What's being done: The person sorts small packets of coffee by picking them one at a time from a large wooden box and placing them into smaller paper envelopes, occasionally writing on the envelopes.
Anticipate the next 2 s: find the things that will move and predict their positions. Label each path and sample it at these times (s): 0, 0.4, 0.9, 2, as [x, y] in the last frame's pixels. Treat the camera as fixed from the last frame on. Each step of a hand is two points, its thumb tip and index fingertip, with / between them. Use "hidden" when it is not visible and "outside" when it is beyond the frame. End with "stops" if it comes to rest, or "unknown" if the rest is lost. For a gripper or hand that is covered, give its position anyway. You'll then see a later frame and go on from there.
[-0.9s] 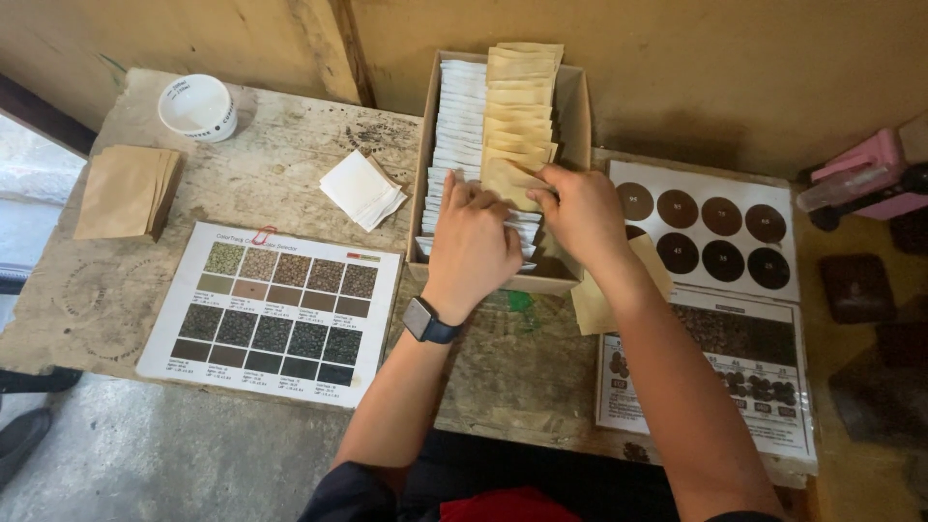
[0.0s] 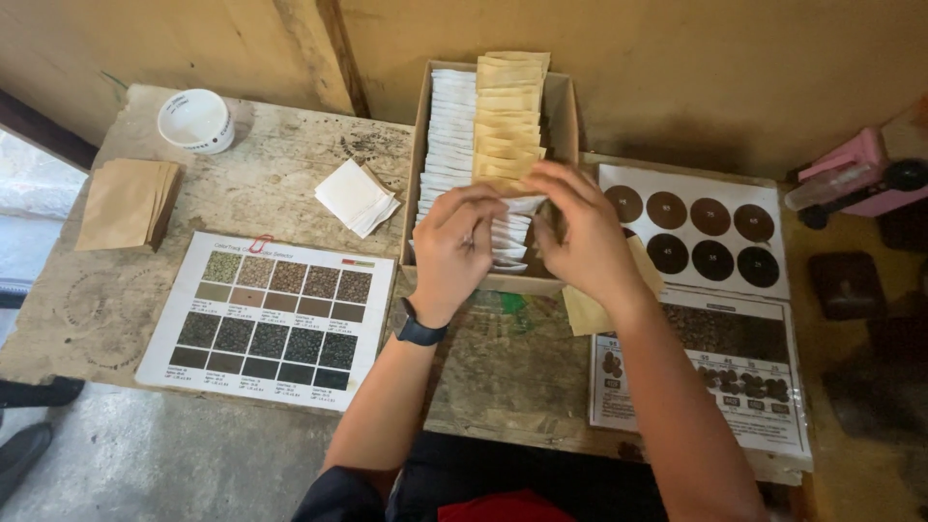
white coffee packet: [519, 204] [590, 266] [702, 341] [737, 358]
left hand: [484, 207]/[506, 212] [566, 263]/[555, 237] [629, 329]/[632, 329] [621, 312]/[608, 295]
right hand: [540, 219]/[522, 183] [606, 269]/[608, 264] [713, 358]/[737, 343] [739, 374]/[780, 361]

